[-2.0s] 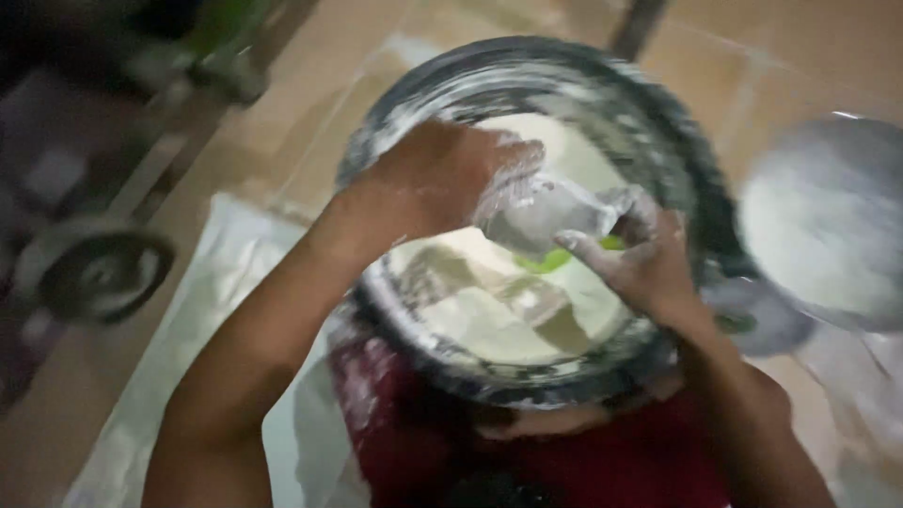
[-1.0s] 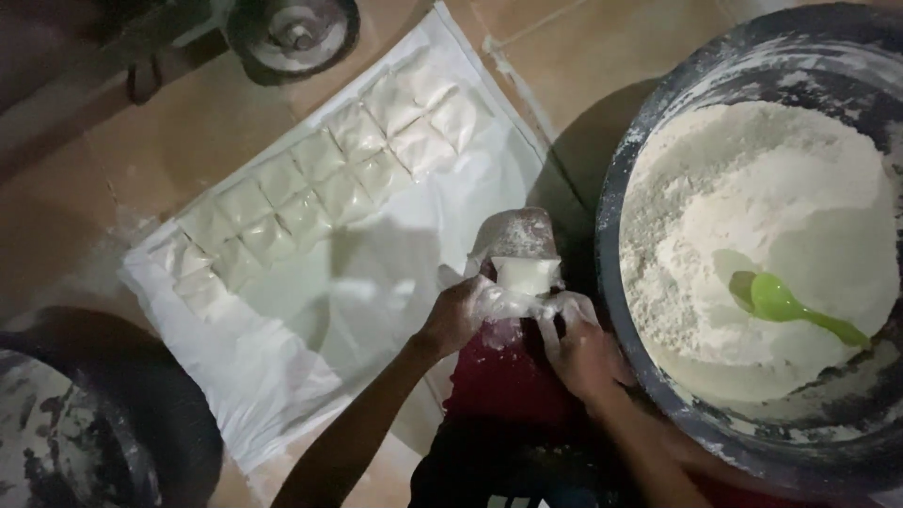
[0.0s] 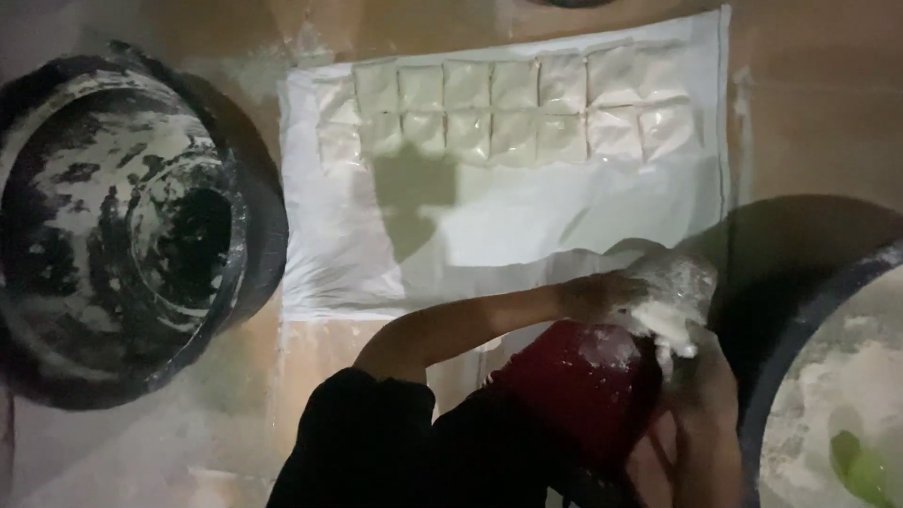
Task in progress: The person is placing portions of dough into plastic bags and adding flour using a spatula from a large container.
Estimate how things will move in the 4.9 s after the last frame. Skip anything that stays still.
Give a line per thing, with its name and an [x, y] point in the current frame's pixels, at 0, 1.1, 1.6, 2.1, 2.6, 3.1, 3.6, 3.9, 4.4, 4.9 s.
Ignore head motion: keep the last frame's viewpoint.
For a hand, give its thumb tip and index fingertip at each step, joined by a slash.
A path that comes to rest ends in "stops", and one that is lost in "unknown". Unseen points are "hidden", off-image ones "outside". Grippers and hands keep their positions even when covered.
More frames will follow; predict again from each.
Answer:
small flour-filled plastic bag: [663, 319] [621, 242] [627, 194] [674, 184] stops
left hand: [628, 333]/[651, 297] [606, 207]/[607, 216] [620, 181]/[607, 186] [603, 154]/[604, 138] outside outside outside outside outside outside
right hand: [680, 330]/[667, 332] [645, 244]/[662, 237] [678, 275]/[690, 263] outside outside outside outside outside outside outside

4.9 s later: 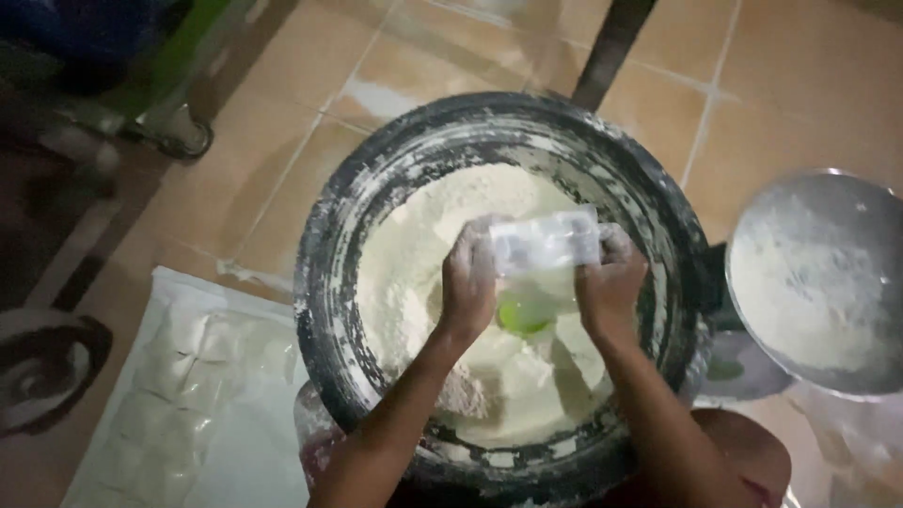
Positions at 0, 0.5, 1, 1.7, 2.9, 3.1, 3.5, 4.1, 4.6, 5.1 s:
clear plastic bag: [545, 241] [481, 219] [488, 247] [507, 247] [458, 227] [435, 206] [443, 214] [467, 219] [506, 250] hidden
green plastic spoon: [526, 312] [526, 312] [526, 312] [526, 312] [526, 312] [540, 310] [525, 277] [536, 232] [556, 287] [568, 328]
left hand: [488, 232]/[502, 218] [467, 204]/[452, 201] [472, 207]/[446, 195] [507, 240]/[504, 235] [444, 212]/[434, 205] [418, 200]/[410, 197] [425, 201]/[420, 201] [454, 209]/[448, 210] [505, 240]/[499, 237] [499, 296]/[509, 305]
right hand: [577, 233]/[585, 257] [495, 222]/[505, 220] [518, 242]/[519, 237] [516, 246]/[526, 242] [549, 278]/[541, 257] [583, 295]/[585, 286] [578, 282]/[584, 273] [558, 255]/[570, 240] [601, 320]/[604, 299] [614, 363]/[616, 343]

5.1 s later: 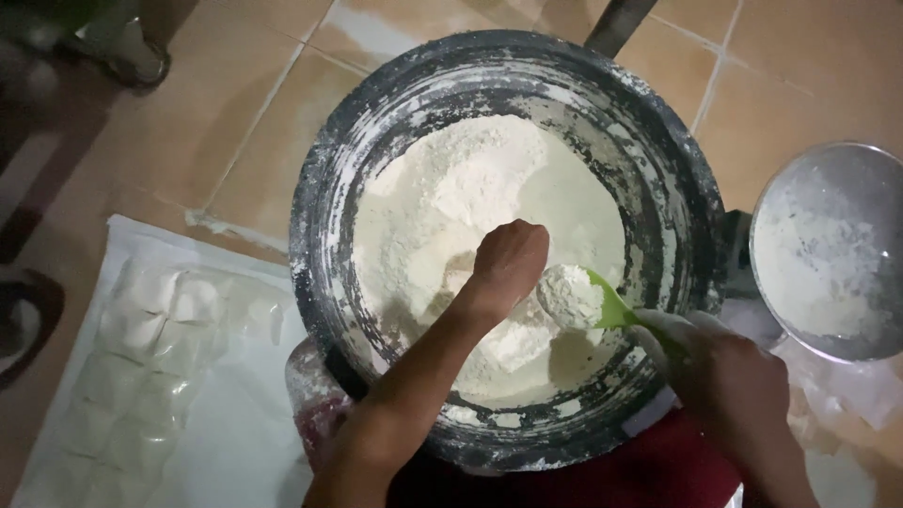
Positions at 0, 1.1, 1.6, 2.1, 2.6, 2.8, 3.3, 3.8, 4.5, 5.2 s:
clear plastic bag: hidden hidden [495, 219] [507, 220] [517, 224] [522, 230] [498, 213] [493, 211] [505, 217] [507, 213]
green plastic spoon: [586, 299] hidden [553, 224] [591, 254] [551, 242] [544, 238] [522, 223] [536, 257] [562, 243] [572, 277]
left hand: [509, 264]/[523, 274] [520, 235]/[516, 234] [468, 209]/[477, 213] [488, 223]/[497, 223] [483, 235]/[492, 246] [501, 226]/[505, 238] [500, 221]/[503, 228] [467, 213]/[473, 227] [497, 222]/[509, 210] [488, 215]/[493, 226]
right hand: [639, 337]/[636, 316] [580, 232]/[577, 242] [597, 231]/[607, 254] [626, 274]/[630, 264] [584, 250]/[594, 260] [577, 237]/[582, 252] [574, 219]/[593, 233] [577, 267]/[586, 262] [607, 244]/[623, 251] [624, 279]/[632, 276]

